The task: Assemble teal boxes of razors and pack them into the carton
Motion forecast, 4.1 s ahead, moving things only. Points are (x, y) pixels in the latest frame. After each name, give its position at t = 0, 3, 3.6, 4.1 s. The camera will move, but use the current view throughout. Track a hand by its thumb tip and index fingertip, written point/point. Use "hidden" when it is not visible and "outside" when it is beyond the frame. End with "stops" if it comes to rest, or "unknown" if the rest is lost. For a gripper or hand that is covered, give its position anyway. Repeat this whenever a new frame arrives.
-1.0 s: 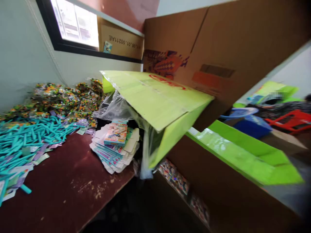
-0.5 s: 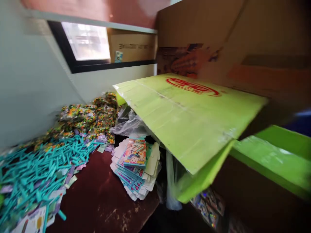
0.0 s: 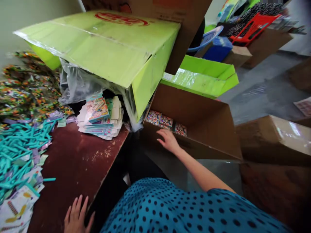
left hand: (91, 213)/(88, 196) outside outside outside
right hand: (159, 141)/(158, 135) (97, 171)/(94, 168) (97, 171)/(95, 166) (98, 168)/(95, 166)

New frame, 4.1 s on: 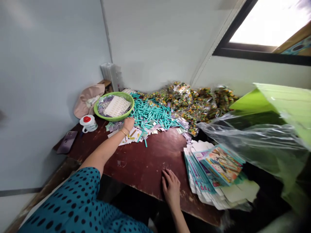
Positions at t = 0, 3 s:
left hand: (134, 121)/(134, 121) (65, 191)/(61, 187)

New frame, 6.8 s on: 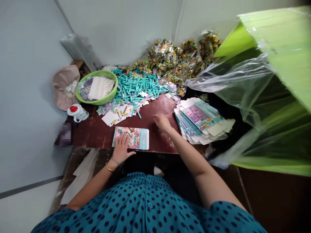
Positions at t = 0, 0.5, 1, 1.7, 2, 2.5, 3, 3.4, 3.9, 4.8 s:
teal printed product box: (131, 138) (121, 129) (125, 138) (103, 140) (106, 137) (105, 134) (99, 138) (101, 131) stops
small sachet: hidden (150, 119) (153, 146) hidden hidden hidden hidden hidden hidden hidden
black plastic grid piece: hidden hidden hidden hidden hidden hidden hidden hidden (137, 133) (138, 126)
left hand: (135, 151)/(131, 135) (131, 137)/(135, 132) (111, 135)/(118, 132) (88, 145)/(95, 139) (95, 140)/(98, 136) (93, 138)/(99, 135) (94, 146)/(96, 138) (125, 138)/(122, 131) (137, 128)/(139, 127) (141, 121)/(142, 122)
right hand: (155, 118)/(152, 117) (148, 128)/(149, 119) (155, 148)/(150, 146) (128, 111)/(130, 112) (127, 113)/(128, 113) (124, 110)/(125, 111) (140, 113)/(139, 110) (229, 109)/(235, 106) (160, 104)/(158, 103) (145, 124)/(144, 123)

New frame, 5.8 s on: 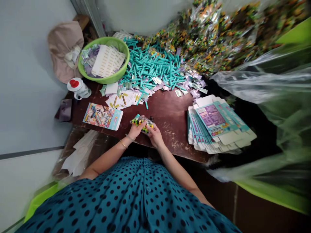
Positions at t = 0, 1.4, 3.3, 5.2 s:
teal printed product box: (103, 116) (111, 124) (145, 120) hidden
black plastic grid piece: (151, 120) (133, 128) hidden hidden
clear bag of colourful parts: (141, 124) (125, 130) hidden hidden
left hand: (147, 121)/(146, 118) (111, 132)/(113, 121) (134, 108)/(139, 107) unknown
right hand: (148, 126)/(148, 122) (124, 132)/(127, 125) (156, 111)/(152, 113) unknown

